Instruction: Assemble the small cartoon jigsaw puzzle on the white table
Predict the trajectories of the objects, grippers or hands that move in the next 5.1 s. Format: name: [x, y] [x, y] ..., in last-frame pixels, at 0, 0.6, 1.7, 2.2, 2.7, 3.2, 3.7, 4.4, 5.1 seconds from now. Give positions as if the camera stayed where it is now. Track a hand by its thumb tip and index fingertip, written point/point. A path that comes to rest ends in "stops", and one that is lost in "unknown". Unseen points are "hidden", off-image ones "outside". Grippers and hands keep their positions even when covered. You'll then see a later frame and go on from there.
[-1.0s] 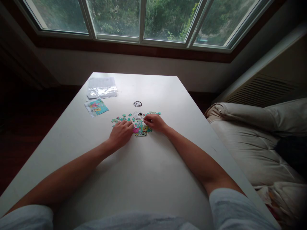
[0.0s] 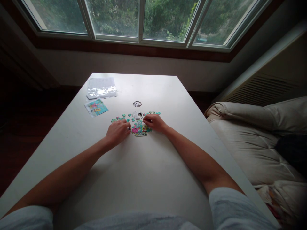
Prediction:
small jigsaw piece: [129, 128] [131, 132] [133, 134] stops
left hand: [129, 130]/[129, 129] [132, 134]/[133, 132] [133, 136]/[133, 136] [133, 137]/[131, 138] [134, 144]/[131, 140] [131, 132]/[129, 129] [119, 119]/[118, 119] stops
right hand: [145, 122]/[144, 123] [145, 122]/[144, 123] [144, 122]/[144, 123] [145, 122]/[144, 123] [145, 119]/[144, 120] [146, 117]/[146, 118] [147, 117]/[147, 118] [152, 113]/[151, 110] [149, 117]/[147, 116]

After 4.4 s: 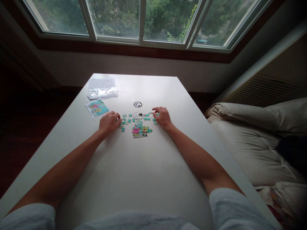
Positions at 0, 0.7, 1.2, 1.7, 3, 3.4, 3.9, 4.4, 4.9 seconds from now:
small teal jigsaw piece: hidden hidden hidden [151, 116] [137, 123] [136, 123] [133, 124] stops
left hand: [122, 119]/[120, 120] [121, 119]/[121, 119] [123, 119]/[123, 120] [124, 119]/[124, 120] [137, 127]/[136, 129] [135, 123]/[134, 127] [132, 123]/[131, 125] stops
right hand: [153, 113]/[152, 111] [150, 118]/[148, 116] [152, 117]/[153, 117] [151, 116]/[149, 115] [137, 123]/[137, 121] stops

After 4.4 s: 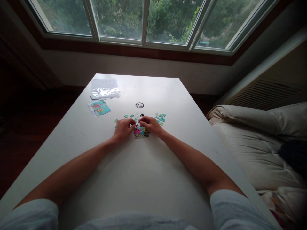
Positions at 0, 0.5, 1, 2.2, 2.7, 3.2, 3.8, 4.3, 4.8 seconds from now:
small teal jigsaw piece: hidden hidden hidden [162, 116] [162, 117] [159, 117] [153, 117] [147, 125] [146, 127]
left hand: [135, 125]/[135, 126] [134, 125]/[135, 125] [134, 126]/[135, 126] [136, 130]/[137, 130] [136, 129]/[136, 130] [136, 128]/[135, 130] [139, 136]/[145, 134] stops
right hand: [140, 123]/[139, 123] [140, 123]/[139, 123] [141, 122]/[140, 123] [164, 116]/[162, 116] [164, 118]/[161, 117] [159, 119]/[159, 118] [155, 118]/[155, 116] [149, 127]/[147, 126] [148, 129]/[147, 128]

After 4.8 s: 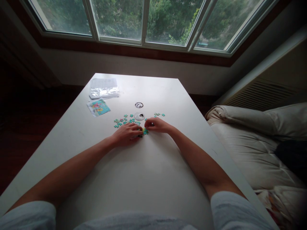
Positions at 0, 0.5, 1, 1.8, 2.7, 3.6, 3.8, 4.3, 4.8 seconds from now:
partly assembled cartoon puzzle: [143, 132] [143, 132] [143, 132] [143, 132] [145, 134] [139, 146] stops
bunch of loose teal jigsaw pieces: [123, 121] [123, 121] [123, 121] [123, 121] [123, 121] [123, 121] [127, 120] [133, 123] [134, 123]
bunch of loose teal jigsaw pieces: [157, 120] [157, 120] [157, 120] [157, 120] [157, 120] [157, 120] [157, 120] [153, 124] [150, 127]
left hand: [139, 138]/[144, 135] [139, 137]/[144, 135] [139, 137]/[145, 135] [139, 136]/[145, 135] [140, 139]/[145, 138] [130, 122]/[132, 118] [129, 122]/[127, 114] [136, 129]/[137, 117] [130, 124]/[136, 115]
right hand: [148, 129]/[146, 128] [148, 129]/[146, 128] [149, 124]/[148, 124] [159, 128]/[157, 125] [164, 112]/[162, 112] [160, 113]/[156, 111] [166, 108]/[163, 107] [151, 117]/[147, 117] [147, 122]/[142, 121]

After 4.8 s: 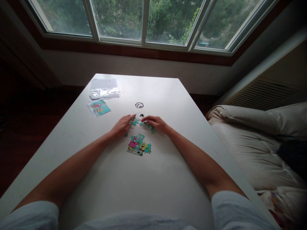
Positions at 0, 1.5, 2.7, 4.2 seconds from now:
small jigsaw piece: hidden hidden [127, 123] [130, 139]
left hand: [130, 124]/[136, 115] [126, 125]/[128, 124] [127, 124]/[129, 123] [129, 140]/[129, 141]
right hand: [147, 122]/[142, 121] [147, 123]/[144, 121] [147, 123]/[144, 121] [141, 139]/[146, 135]

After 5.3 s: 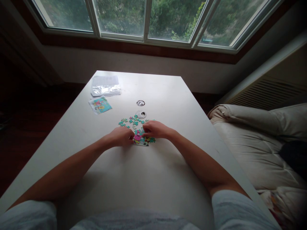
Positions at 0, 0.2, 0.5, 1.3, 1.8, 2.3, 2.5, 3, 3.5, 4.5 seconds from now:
small teal jigsaw piece: hidden hidden hidden hidden [126, 121] [136, 123] [138, 123] [145, 121] [143, 127] [142, 129]
left hand: [132, 141]/[129, 142] [133, 141]/[129, 143] [128, 132]/[125, 132] [124, 124]/[124, 125] [125, 124]/[125, 124] [137, 125]/[136, 122] [137, 123]/[134, 123] [143, 152]/[147, 143] [140, 153]/[145, 144] [140, 152]/[144, 145]
right hand: [143, 137]/[147, 134] [143, 136]/[147, 134] [142, 137]/[147, 133] [141, 131]/[145, 131] [141, 130]/[145, 131] [139, 126]/[140, 124] [140, 128]/[138, 123] [144, 123]/[145, 121] [143, 129]/[143, 127] [143, 129]/[142, 129]

